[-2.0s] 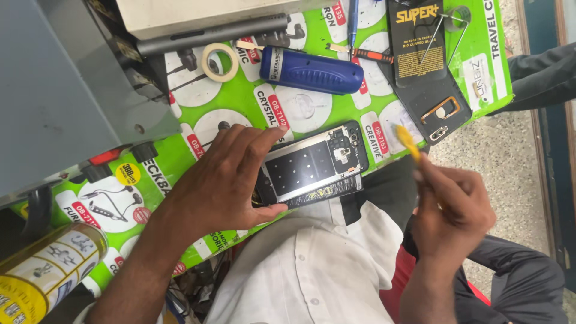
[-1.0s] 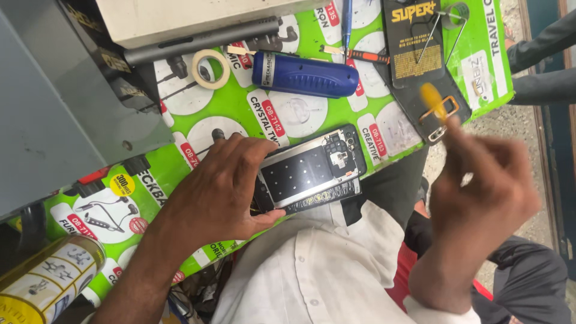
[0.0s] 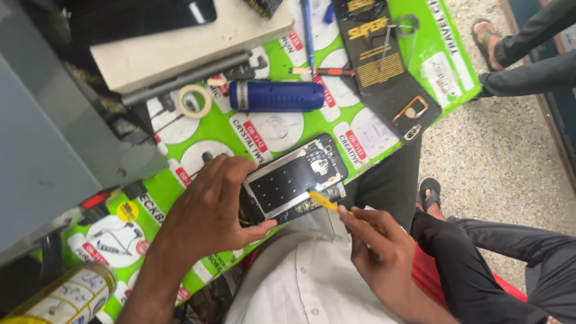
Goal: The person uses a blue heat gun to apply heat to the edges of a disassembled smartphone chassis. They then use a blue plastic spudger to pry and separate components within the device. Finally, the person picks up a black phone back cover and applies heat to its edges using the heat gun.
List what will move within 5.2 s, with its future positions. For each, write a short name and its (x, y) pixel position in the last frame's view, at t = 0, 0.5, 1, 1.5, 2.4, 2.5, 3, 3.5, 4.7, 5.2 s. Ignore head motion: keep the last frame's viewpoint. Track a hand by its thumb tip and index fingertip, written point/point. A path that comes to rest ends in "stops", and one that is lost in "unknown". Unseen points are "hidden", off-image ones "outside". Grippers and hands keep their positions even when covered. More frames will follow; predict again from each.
yellow cleaning brush: (337, 208) (454, 202) (435, 136) (330, 137) (138, 34) stops
opened smartphone chassis: (291, 182) (288, 187) (269, 173) (258, 187) (199, 176) stops
black phone back cover: (398, 101) (398, 101) (398, 101) (398, 101) (478, 98) (515, 104) (211, 77) (211, 84) (238, 38) (258, 43)
blue handheld electric tool: (276, 95) (276, 95) (276, 95) (276, 95) (276, 95) (276, 95) (276, 95) hidden (331, 99) (252, 173)
left hand: (272, 226)/(252, 166) (276, 231)/(265, 163) (258, 219)/(242, 154) (256, 210)/(225, 153) (150, 50)/(180, 77) (156, 50)/(188, 76) (161, 59)/(213, 20) (89, 39)/(212, 19) (177, 62)/(209, 46) (197, 68)/(232, 64)
right hand: (377, 204)/(368, 191) (446, 183)/(454, 172) (383, 123)/(388, 103) (381, 135)/(445, 78) (461, 155)/(496, 113) (468, 148)/(498, 117) (249, 144)/(278, 98) (282, 114)/(252, 65) (350, 55)/(318, 51) (247, 161)/(234, 157)

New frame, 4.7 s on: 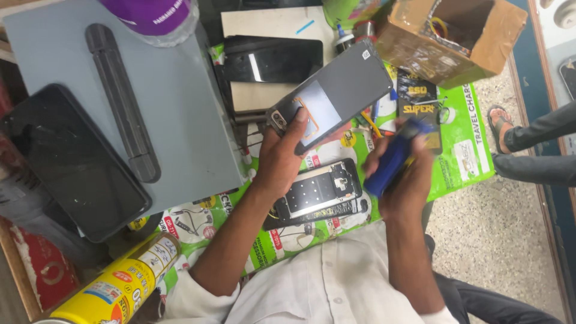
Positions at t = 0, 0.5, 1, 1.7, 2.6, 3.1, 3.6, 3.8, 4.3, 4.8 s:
black phone back cover: (329, 96) (324, 101) (320, 101) (319, 104) (331, 107) (331, 103) stops
blue handheld electric tool: (394, 159) (329, 197) (327, 195) (335, 191) (331, 197) (332, 194) (337, 192) stops
left hand: (301, 113)/(317, 104) (315, 121)/(332, 120) (321, 126)/(338, 133) (320, 127)/(335, 131) (327, 132)/(340, 139) (328, 133)/(339, 144) (327, 134)/(339, 144) (328, 133)/(338, 144) (328, 133)/(337, 147) (328, 134)/(335, 150)
right hand: (416, 136)/(391, 124) (329, 187)/(311, 180) (325, 184)/(310, 179) (333, 179)/(320, 177) (324, 189)/(317, 176) (326, 188)/(319, 170) (333, 184)/(325, 169) stops

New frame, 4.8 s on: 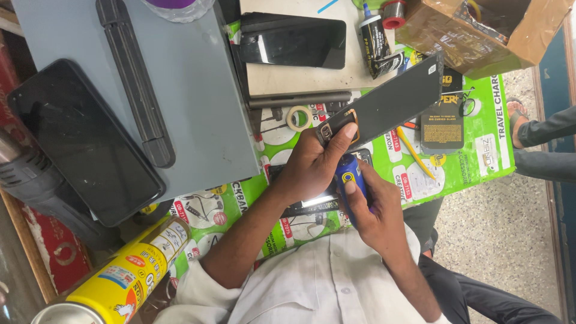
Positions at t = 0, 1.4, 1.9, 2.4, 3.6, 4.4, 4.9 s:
black phone back cover: (382, 103) (383, 106) (386, 106) (387, 108) (386, 121) (387, 121) (388, 113)
blue handheld electric tool: (352, 189) (359, 188) (362, 188) (364, 187) (372, 187) (377, 183) (380, 177)
left hand: (350, 130)/(355, 147) (351, 132)/(367, 138) (353, 133)/(370, 134) (354, 133)/(361, 143) (355, 134)/(357, 147) (353, 132)/(352, 151) (354, 131)/(361, 144)
right hand: (348, 183)/(344, 164) (355, 180)/(347, 168) (357, 180)/(350, 169) (361, 180)/(356, 160) (370, 180)/(364, 161) (374, 175)/(372, 155) (376, 170)/(369, 157)

